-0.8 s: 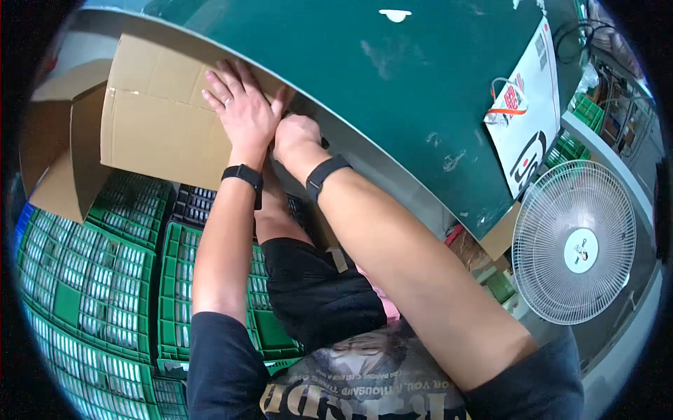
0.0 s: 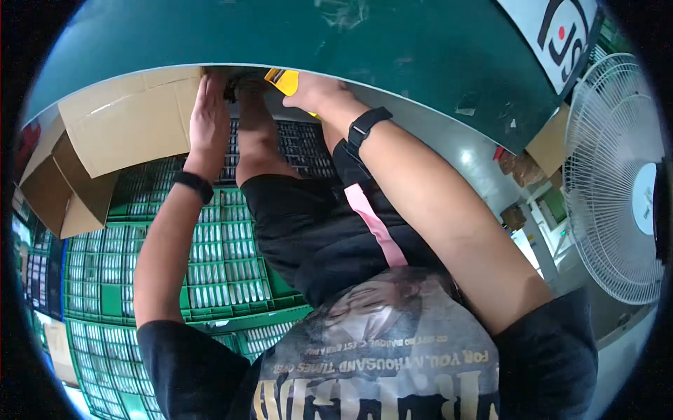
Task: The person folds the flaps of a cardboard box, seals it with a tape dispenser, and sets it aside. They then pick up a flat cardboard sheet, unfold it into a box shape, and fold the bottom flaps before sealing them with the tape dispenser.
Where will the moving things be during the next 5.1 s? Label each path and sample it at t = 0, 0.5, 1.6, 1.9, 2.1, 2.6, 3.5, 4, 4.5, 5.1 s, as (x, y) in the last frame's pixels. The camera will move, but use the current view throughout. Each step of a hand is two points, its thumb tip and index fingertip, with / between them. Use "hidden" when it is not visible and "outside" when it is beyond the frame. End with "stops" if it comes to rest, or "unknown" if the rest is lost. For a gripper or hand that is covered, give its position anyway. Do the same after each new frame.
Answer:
closed brown cardboard box: (137, 119) (125, 134) (209, 41) (188, 60) (188, 60) (188, 60) (188, 60) (188, 60) (188, 60) (204, 57)
yellow tape dispenser: (284, 81) (332, 109) (228, 82) (232, 93) (226, 114) (209, 159) (276, 138) (280, 141) (287, 139) (287, 139)
left hand: (220, 105)/(219, 85) (244, 62)/(240, 51) (236, 111)/(231, 126) (198, 136)/(213, 130) (161, 151)/(170, 135) (179, 159)/(187, 152) (153, 137)/(160, 137) (169, 126)/(173, 127) (158, 138)/(165, 135) (147, 95)/(159, 98)
right hand: (284, 104)/(298, 74) (305, 87)/(313, 55) (253, 120)/(230, 60) (258, 126)/(227, 73) (252, 136)/(212, 93) (237, 168)/(192, 142) (305, 161)/(270, 123) (306, 164)/(275, 123) (315, 160)/(286, 120) (322, 157)/(289, 120)

